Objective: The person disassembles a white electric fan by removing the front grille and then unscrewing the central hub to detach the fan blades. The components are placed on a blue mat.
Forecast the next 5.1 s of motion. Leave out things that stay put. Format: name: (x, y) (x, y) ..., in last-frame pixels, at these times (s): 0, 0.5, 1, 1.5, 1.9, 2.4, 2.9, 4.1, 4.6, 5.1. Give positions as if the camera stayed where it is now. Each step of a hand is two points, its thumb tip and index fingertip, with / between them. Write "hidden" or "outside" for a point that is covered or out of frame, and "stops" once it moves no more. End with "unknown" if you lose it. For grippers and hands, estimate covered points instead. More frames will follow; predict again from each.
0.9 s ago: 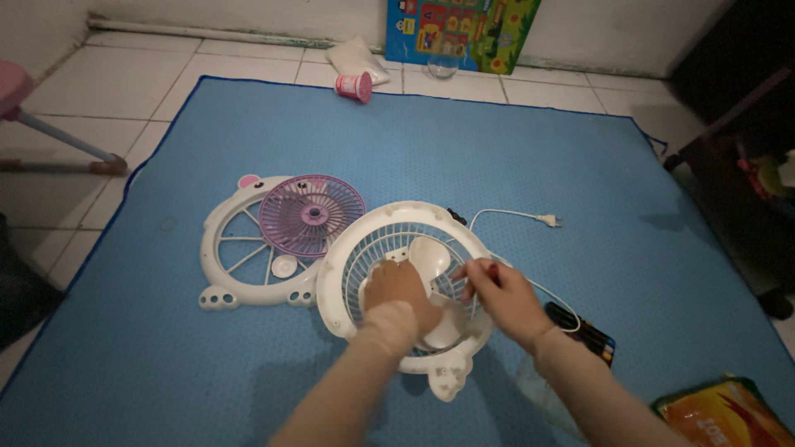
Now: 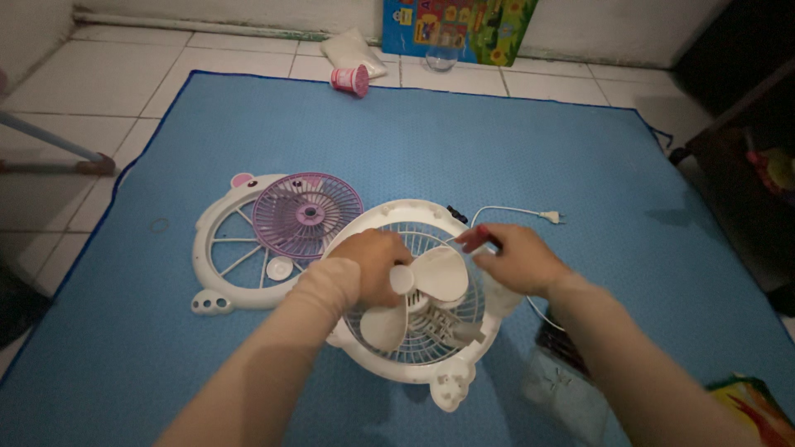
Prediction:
white fan blades with motor: (404, 283) (417, 266) (418, 267) (417, 272) (416, 276) (420, 272) (424, 267) (432, 262) (436, 267) (436, 286)
red and black screwdriver: (487, 237) (477, 267) (480, 262) (496, 240) (486, 267) (474, 282) (477, 284) (460, 298) (546, 282) (544, 286)
left hand: (395, 298)/(409, 270) (412, 285)/(405, 254) (416, 286)/(406, 258) (408, 291)/(421, 257) (409, 297)/(421, 267) (414, 285)/(406, 252) (418, 266)/(411, 234) (444, 277)/(386, 211) (426, 302)/(432, 229) (414, 322)/(444, 255)
right hand: (473, 262)/(458, 247) (442, 289)/(455, 282) (457, 284)/(448, 251) (477, 258)/(470, 237) (464, 287)/(462, 275) (446, 308)/(445, 303) (445, 306)/(437, 302) (419, 303)/(414, 302) (514, 304)/(499, 300) (509, 299)/(497, 296)

